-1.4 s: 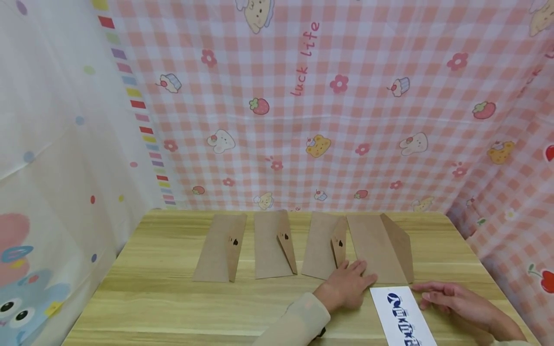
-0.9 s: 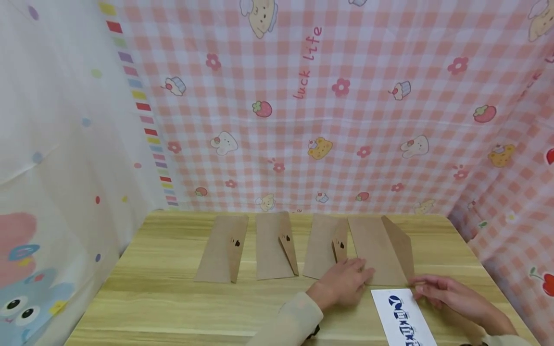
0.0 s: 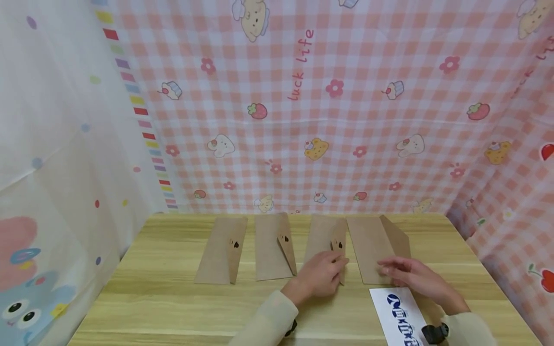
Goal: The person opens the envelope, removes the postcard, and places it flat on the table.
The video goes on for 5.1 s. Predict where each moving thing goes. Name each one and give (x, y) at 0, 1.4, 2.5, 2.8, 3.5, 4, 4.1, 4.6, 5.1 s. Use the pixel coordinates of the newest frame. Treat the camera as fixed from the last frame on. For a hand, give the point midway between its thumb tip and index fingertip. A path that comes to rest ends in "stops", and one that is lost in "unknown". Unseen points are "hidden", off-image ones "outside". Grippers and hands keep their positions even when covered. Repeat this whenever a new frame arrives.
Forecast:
left hand: (340, 262) (317, 262) unknown
right hand: (375, 261) (333, 245) stops

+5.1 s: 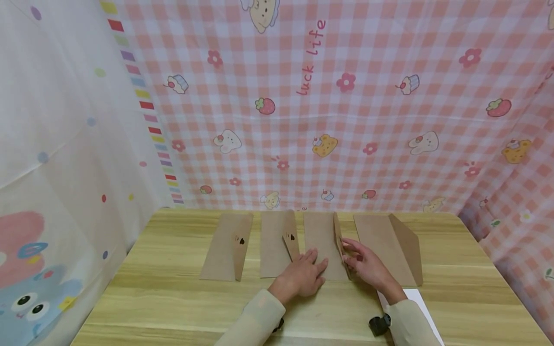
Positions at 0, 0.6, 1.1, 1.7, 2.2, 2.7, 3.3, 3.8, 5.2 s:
right hand: (338, 244) (346, 243) (353, 242) (353, 242) (349, 243) (347, 242) (343, 240) (340, 239) (338, 232)

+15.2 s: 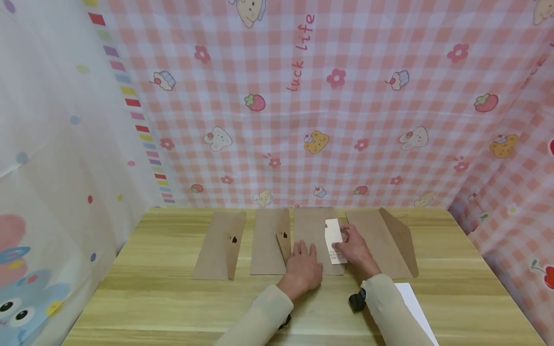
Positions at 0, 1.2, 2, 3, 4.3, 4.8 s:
right hand: (334, 234) (334, 232) (335, 232) (339, 230) (345, 230) (345, 230)

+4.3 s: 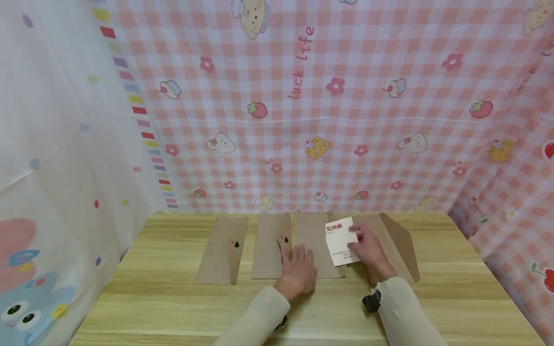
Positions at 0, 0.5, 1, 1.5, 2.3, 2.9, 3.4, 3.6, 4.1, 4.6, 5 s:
cream postcard with red text: (341, 241) (342, 241) (344, 241) (346, 241) (351, 240) (353, 240) (353, 241) (354, 242) (354, 245) (353, 248) (352, 253)
right hand: (346, 234) (346, 234) (350, 234) (353, 233) (357, 233) (360, 232) (360, 233) (361, 234) (361, 234) (360, 237) (358, 241)

